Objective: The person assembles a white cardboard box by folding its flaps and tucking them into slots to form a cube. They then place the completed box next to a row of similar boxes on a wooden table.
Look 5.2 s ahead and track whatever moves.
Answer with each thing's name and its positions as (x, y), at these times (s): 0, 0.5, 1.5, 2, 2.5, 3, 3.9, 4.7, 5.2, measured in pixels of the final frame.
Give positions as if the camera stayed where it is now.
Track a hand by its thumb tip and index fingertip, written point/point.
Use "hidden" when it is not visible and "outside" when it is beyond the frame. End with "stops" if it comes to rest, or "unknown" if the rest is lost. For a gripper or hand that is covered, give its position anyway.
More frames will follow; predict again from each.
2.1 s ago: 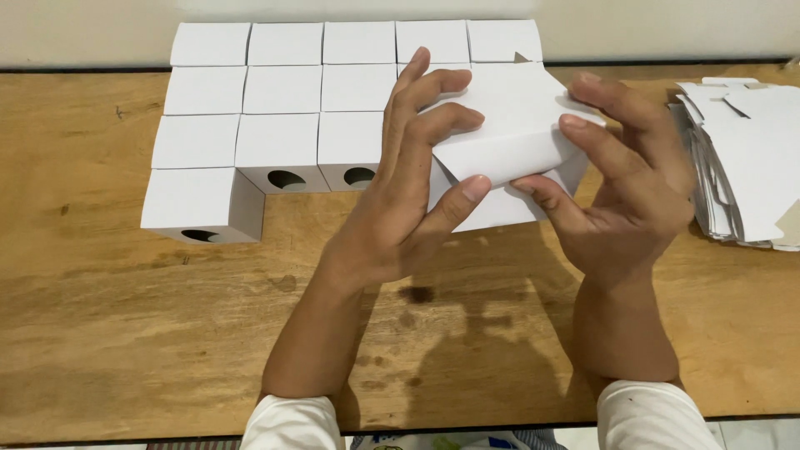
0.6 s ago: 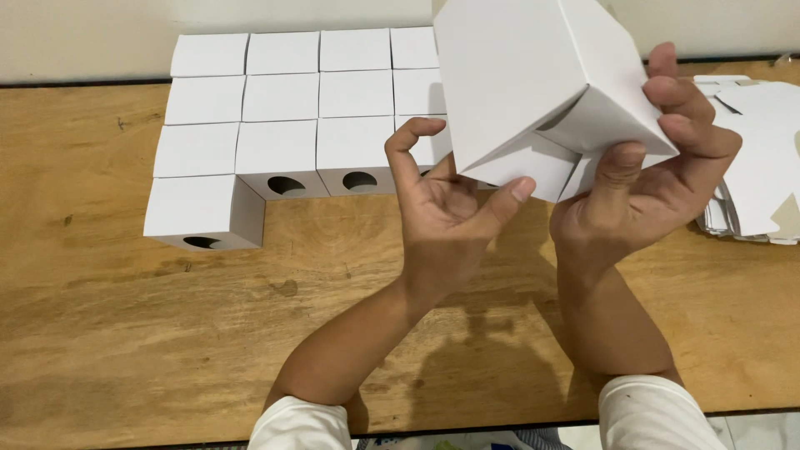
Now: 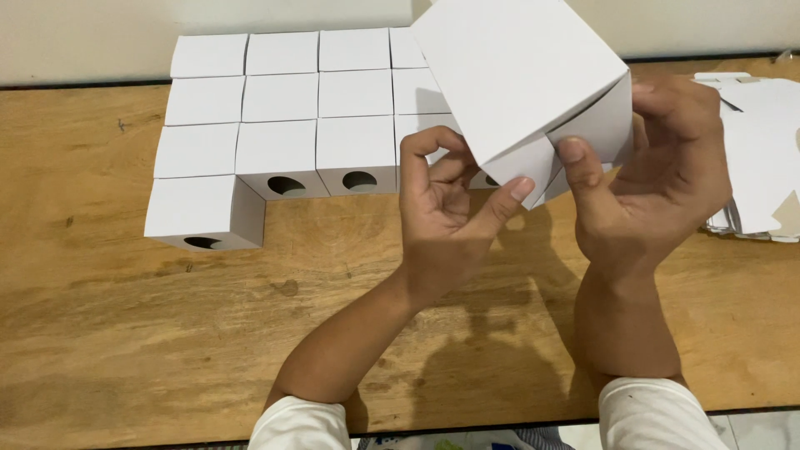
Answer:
white cardboard box with round hole: (525, 90) (523, 91) (534, 84) (507, 104) (548, 133) (510, 115) (471, 114) (485, 118) (495, 120)
left hand: (521, 188)/(465, 149) (497, 174)/(440, 135) (478, 158)/(431, 110) (444, 146)/(395, 60) (427, 158)/(418, 74) (487, 226)/(395, 51) (484, 218)/(426, 113) (486, 218)/(441, 117) (500, 181)/(490, 172)
right hand: (573, 137)/(632, 95) (602, 140)/(624, 100) (575, 163)/(629, 77) (518, 185)/(535, 153) (567, 238)/(706, 123) (521, 198)/(596, 136) (498, 207)/(556, 105) (515, 174)/(511, 144) (514, 169)/(520, 162)

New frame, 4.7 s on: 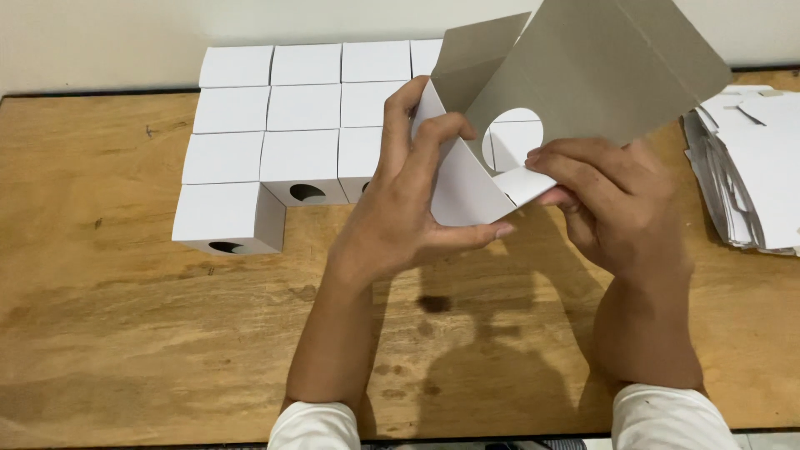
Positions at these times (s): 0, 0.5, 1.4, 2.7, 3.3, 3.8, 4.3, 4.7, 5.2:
white cardboard box with round hole: (512, 138) (522, 139) (523, 133) (516, 123) (527, 120) (537, 127) (531, 137) (526, 140) (516, 139)
left hand: (512, 234)/(471, 136) (528, 199)/(518, 190) (502, 182)/(496, 178) (488, 170)/(490, 176) (491, 159)/(501, 161) (495, 165)/(503, 164) (494, 162)/(498, 167) (496, 163)/(501, 171) (503, 165)/(501, 178)
right hand: (541, 192)/(536, 162) (539, 187)/(544, 180) (590, 143)/(588, 135) (587, 141)/(570, 149) (595, 143)/(579, 142) (598, 142)/(592, 149) (599, 145)/(583, 152) (585, 142)/(570, 151) (564, 153)/(556, 156)

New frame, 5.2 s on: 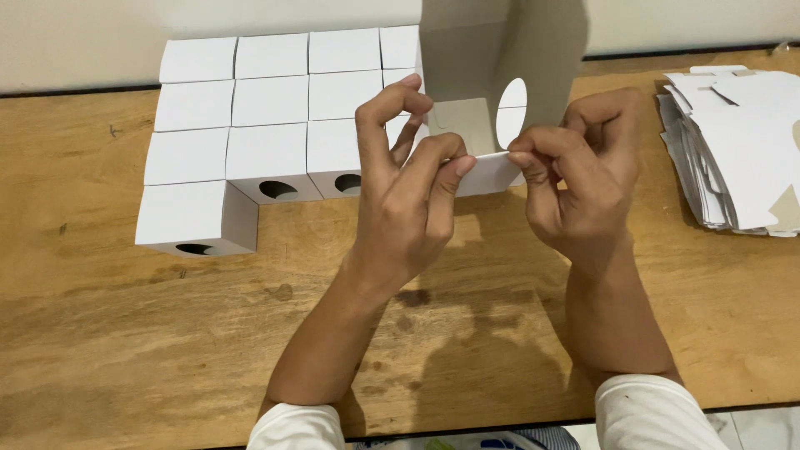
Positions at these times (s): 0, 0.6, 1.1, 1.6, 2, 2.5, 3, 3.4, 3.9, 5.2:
white cardboard box with round hole: (475, 122) (477, 138) (475, 138) (460, 152) (463, 159) (466, 146) (470, 150) (467, 145) (469, 149) (474, 151)
left hand: (459, 151)/(461, 165) (470, 158)/(471, 163) (463, 158)/(467, 158) (466, 171)/(461, 169) (471, 167)/(470, 167) (468, 171)/(465, 175) (473, 163)/(470, 161) (480, 161)/(477, 162) (488, 167)/(475, 152) (377, 199)/(340, 64)
right hand: (526, 136)/(520, 139) (521, 152)/(522, 149) (514, 157)/(510, 150) (507, 163)/(496, 158) (500, 165)/(493, 158) (493, 166)/(494, 159) (492, 160)/(490, 153) (524, 130)/(510, 134) (524, 133)/(510, 132) (593, 140)/(598, 96)

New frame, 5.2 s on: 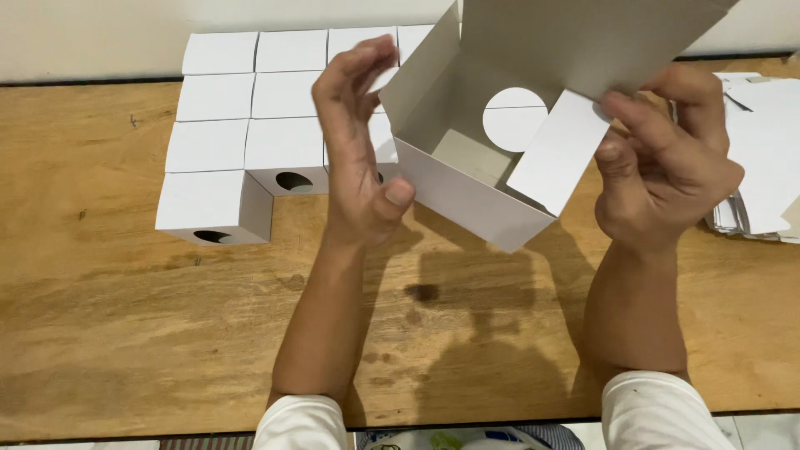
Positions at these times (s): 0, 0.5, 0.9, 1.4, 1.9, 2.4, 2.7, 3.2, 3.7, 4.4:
white cardboard box with round hole: (494, 144) (491, 112) (507, 104) (528, 108) (547, 118) (503, 105) (499, 107) (498, 105) (495, 108) (503, 128)
left hand: (402, 184)/(368, 56) (482, 164)/(378, 63) (526, 182)/(422, 95) (528, 213)/(436, 109) (529, 223)/(471, 130) (465, 171)/(444, 120) (466, 173)/(449, 128) (475, 166)/(472, 133) (477, 166)/(483, 144) (487, 146)/(487, 145)
right hand: (609, 137)/(615, 95) (589, 169)/(595, 121) (494, 212)/(520, 120) (506, 201)/(543, 126) (554, 203)/(640, 102) (546, 177)/(564, 153) (510, 170)/(542, 124) (505, 170)/(548, 115) (523, 174)/(517, 128) (525, 150)/(519, 141)

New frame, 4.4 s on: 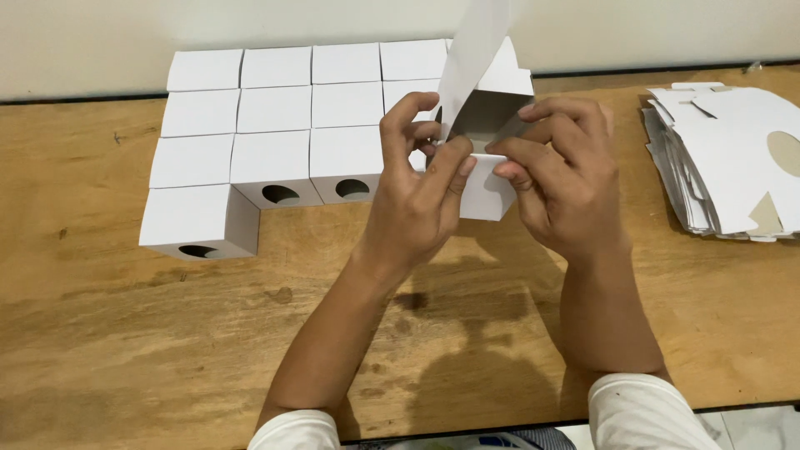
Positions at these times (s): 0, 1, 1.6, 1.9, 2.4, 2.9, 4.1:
white cardboard box with round hole: (481, 138) (483, 140) (482, 148) (477, 150) (477, 148) (475, 136) (475, 156)
left hand: (467, 154)/(468, 154) (465, 146)/(463, 134) (451, 149)/(437, 152) (445, 144)/(436, 154) (464, 150)/(442, 162) (459, 150)/(446, 154) (478, 179)/(471, 169)
right hand: (503, 158)/(498, 149) (531, 140)/(537, 141) (523, 142)/(537, 141) (523, 142)/(532, 147) (527, 140)/(534, 146) (519, 150)/(522, 148) (504, 180)/(507, 181)

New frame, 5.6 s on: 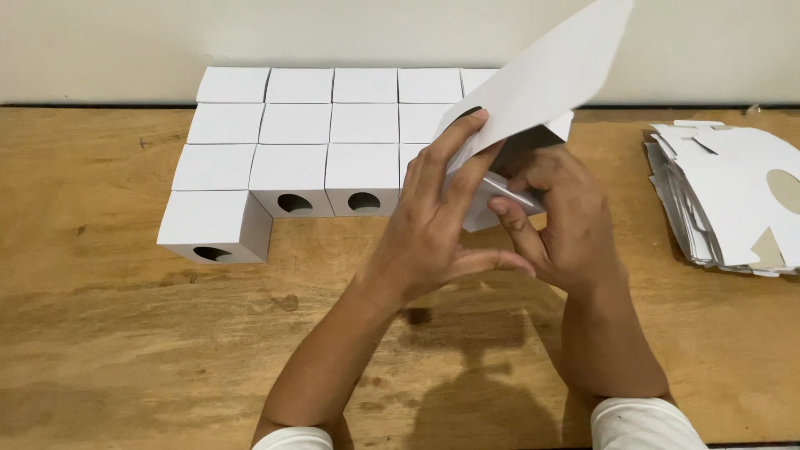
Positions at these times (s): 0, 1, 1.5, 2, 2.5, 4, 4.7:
white cardboard box with round hole: (500, 156) (489, 169) (505, 216) (493, 178) (460, 211) (461, 269) (449, 268)
left hand: (537, 271)/(498, 145) (468, 248)/(442, 143) (440, 294)/(451, 170) (448, 213)/(413, 104) (443, 243)/(428, 158) (448, 321)/(447, 263) (443, 292)/(440, 266)
right hand: (498, 204)/(514, 190) (613, 207)/(596, 162) (640, 279)/(580, 183) (572, 210)/(572, 141) (517, 238)/(505, 152) (481, 302)/(497, 274) (485, 280)/(487, 265)

